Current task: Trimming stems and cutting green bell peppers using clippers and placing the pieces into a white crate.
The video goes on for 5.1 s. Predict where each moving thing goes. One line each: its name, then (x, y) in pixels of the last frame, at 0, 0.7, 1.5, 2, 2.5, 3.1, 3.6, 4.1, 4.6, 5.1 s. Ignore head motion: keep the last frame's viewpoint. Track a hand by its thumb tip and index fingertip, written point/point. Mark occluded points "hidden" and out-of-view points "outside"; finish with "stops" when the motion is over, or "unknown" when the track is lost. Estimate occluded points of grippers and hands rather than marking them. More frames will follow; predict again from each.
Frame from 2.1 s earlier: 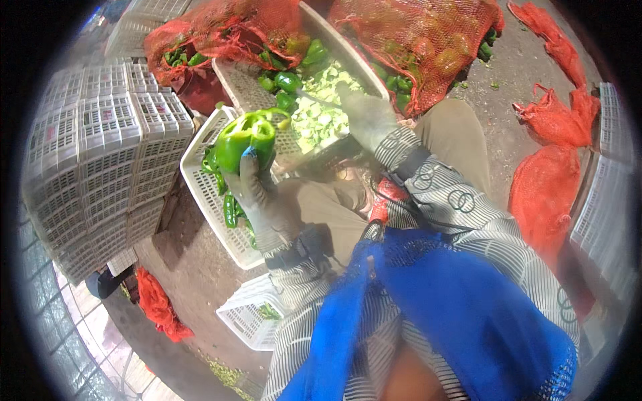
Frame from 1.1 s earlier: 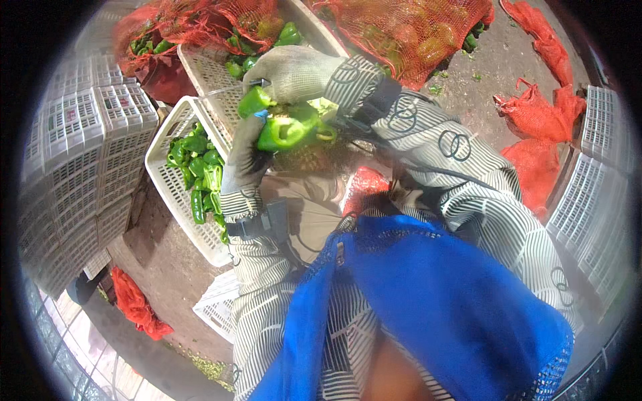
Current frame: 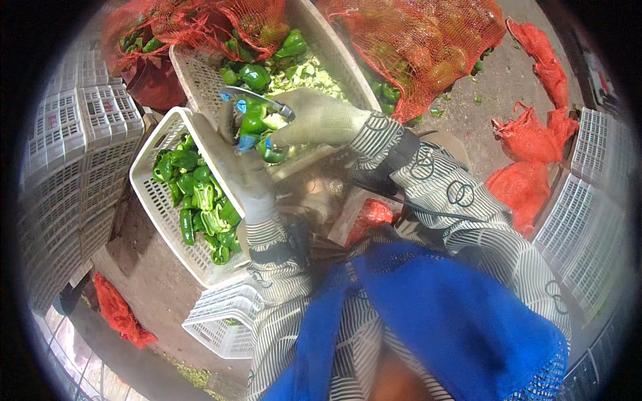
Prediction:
curved knife: (266, 100) (229, 187) (261, 122) (241, 84) (256, 102) (238, 102) (318, 53) (327, 63) (353, 30) (272, 113)
green bell pepper: (261, 125) (246, 175) (238, 146) (209, 187) (222, 202) (181, 248) hidden hidden hidden hidden
green bell pepper piece with stem: (283, 96) (295, 124) (295, 124) (295, 124) (295, 124) (295, 124) (295, 124) (288, 115) (305, 91) (252, 172)
left hand: (260, 133)/(198, 116) (263, 186)/(231, 175) (259, 150)/(229, 139) (177, 233)/(187, 169) (250, 185)/(186, 206) (161, 252)/(163, 208) (273, 128)/(276, 113) (275, 128)/(272, 124) (302, 112)/(249, 53) (272, 186)/(127, 200)
right hand: (270, 143)/(276, 126) (263, 204)/(253, 177) (263, 161)/(258, 136) (264, 135)/(251, 90) (245, 144)/(237, 106) (255, 118)/(259, 98) (305, 73)/(311, 61) (319, 82)/(326, 76) (321, 85)/(314, 71) (272, 185)/(275, 132)

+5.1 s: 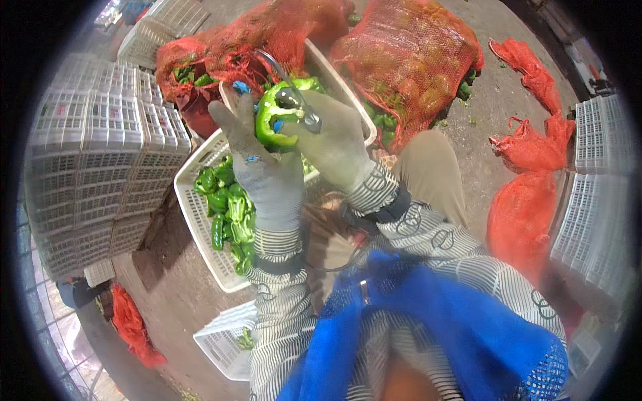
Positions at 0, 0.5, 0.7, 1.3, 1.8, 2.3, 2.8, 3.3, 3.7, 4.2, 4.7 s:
curved knife: (291, 86) (306, 95) (255, 132) (271, 93) (336, 82) (358, 85) (323, 111) (320, 166) (334, 173) (330, 175) (323, 139)
green bell pepper piece with stem: (278, 115) (273, 151) (245, 160) (208, 165) hidden hidden hidden hidden hidden hidden hidden
green bell pepper: (283, 134) (283, 134) (283, 134) (283, 134) (283, 134) (285, 138) (304, 130) (316, 168) (320, 168) (314, 161) (301, 150)
left hand: (289, 132)/(216, 97) (272, 166)/(260, 136) (250, 173)/(237, 157) (217, 171)/(193, 152) (256, 130)/(249, 113) (293, 144)/(278, 134) (316, 139)/(281, 120) (329, 185)/(298, 160) (333, 186)/(296, 165) (317, 157)/(297, 150) (283, 148)/(285, 142)
right hand: (288, 124)/(292, 98) (288, 140)/(287, 142) (296, 149)/(275, 118) (303, 103)/(300, 92) (340, 91)/(354, 93) (372, 93)/(369, 81) (333, 133)/(331, 126) (341, 181)/(340, 175) (345, 182)/(347, 179) (343, 184)/(346, 184) (335, 165)/(332, 163)

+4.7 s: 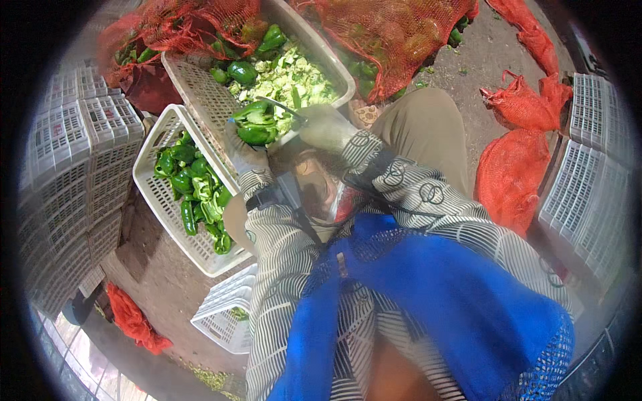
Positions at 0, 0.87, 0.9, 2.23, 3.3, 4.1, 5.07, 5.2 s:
curved knife: (281, 106) (218, 109) (214, 106) outside (280, 18) (202, 103) (211, 60) (204, 66)
green bell pepper: (257, 122) (237, 124) (236, 124) hidden hidden hidden hidden hidden
green bell pepper half: hidden hidden hidden (264, 58) (272, 31) (188, 106) (185, 105) (191, 109)
left hand: (236, 124)/(237, 117) (211, 96)/(230, 78) (211, 97)/(229, 80) (161, 133)/(144, 130) (266, 72)/(261, 61) (217, 111)/(206, 97) (162, 136)/(176, 112) (164, 143)/(179, 114)
right hand: (299, 135)/(296, 132) (248, 127)/(234, 113) (248, 127)/(235, 114) (282, 17)/(281, 5) (288, 38)/(288, 33) (229, 127)/(224, 116) (235, 82)/(232, 66) (223, 101)/(216, 83)

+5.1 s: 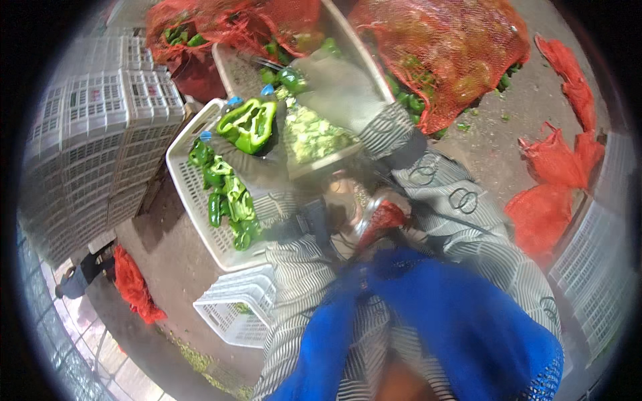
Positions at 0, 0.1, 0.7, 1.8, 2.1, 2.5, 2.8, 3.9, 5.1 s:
curved knife: (273, 65) (266, 71) (249, 115) (356, 60) (349, 49) (329, 142) (325, 159) (338, 159) (276, 71)
green bell pepper half: (248, 124) (252, 126) (284, 142) hidden hidden hidden hidden hidden hidden
green bell pepper: (291, 79) (291, 79) (291, 79) (285, 86) (292, 72) (301, 156) (313, 152) (324, 151) (270, 111)
left hand: (212, 132)/(229, 109) (211, 137)/(232, 110) (290, 138)/(249, 119) (298, 84)/(286, 87) (299, 89)/(289, 78) (309, 175)/(278, 147) (326, 169)/(281, 141) (335, 173)/(296, 147) (240, 102)/(265, 85)
right hand: (294, 94)/(293, 76) (280, 113)/(275, 91) (278, 129)/(275, 114) (377, 78)/(372, 61) (357, 76)/(357, 59) (339, 166)/(336, 149) (339, 179)/(335, 169) (351, 166)/(353, 165) (306, 109)/(287, 92)

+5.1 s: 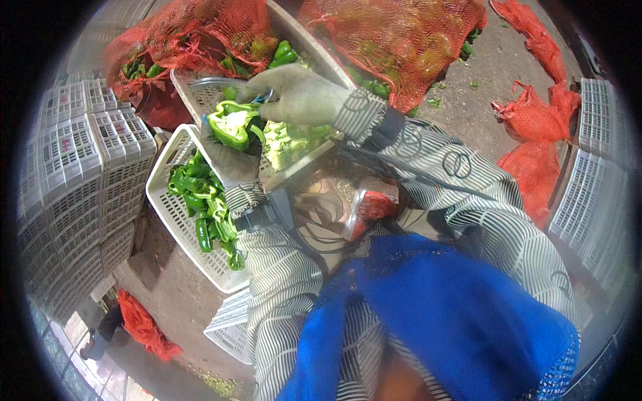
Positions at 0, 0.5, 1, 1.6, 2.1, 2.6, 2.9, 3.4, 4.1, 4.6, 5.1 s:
curved knife: (231, 83) (232, 97) (235, 91) (231, 86) (223, 86) (243, 51) (234, 77) (224, 87) (273, 71) (315, 34) (282, 43)
green bell pepper: (234, 124) (239, 127) (246, 121) (248, 120) (256, 123) (225, 127) (252, 116) (238, 119) hidden hidden hidden
left hand: (202, 122)/(224, 100) (208, 120)/(227, 97) (228, 111)/(233, 94) (239, 108)/(234, 95) (266, 122)/(247, 102) (185, 129)/(204, 100) (228, 111)/(231, 91) (205, 108)/(224, 89) (208, 227)/(195, 219) (265, 116)/(258, 112) (260, 84)/(247, 74)
right hand: (268, 114)/(245, 102) (251, 139)/(251, 128) (251, 129)/(255, 121) (250, 123)/(245, 104) (235, 123)/(233, 107) (250, 97)/(249, 77) (246, 121)/(237, 107) (238, 123)/(232, 108) (286, 83)/(287, 70) (328, 48)/(327, 29) (297, 59)/(300, 52)

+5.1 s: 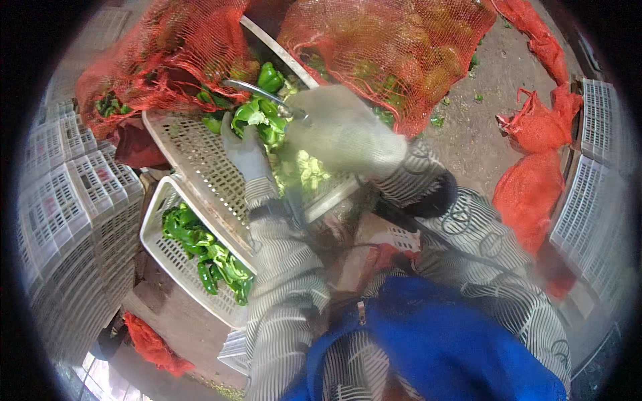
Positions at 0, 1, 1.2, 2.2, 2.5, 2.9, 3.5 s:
curved knife: (269, 96) (238, 147) (185, 176) (288, 83) (408, 23) (420, 25) (407, 28)
green bell pepper half: (257, 118) (263, 199) (207, 244) hidden hidden hidden hidden
small green bell pepper: (213, 123) (213, 123) (213, 123) (213, 123) (212, 124) (243, 143) (237, 142)
left hand: (247, 127)/(230, 115) (294, 184)/(232, 163) (203, 252)/(177, 232) (195, 186)/(185, 173) (218, 121)/(204, 119) (237, 139)/(232, 136) (280, 78)/(274, 76)
right hand: (292, 122)/(293, 106) (260, 196)/(258, 174) (220, 211)/(206, 187) (309, 116)/(306, 95) (401, 65)/(396, 47) (408, 55)/(407, 44) (399, 65)/(392, 49)

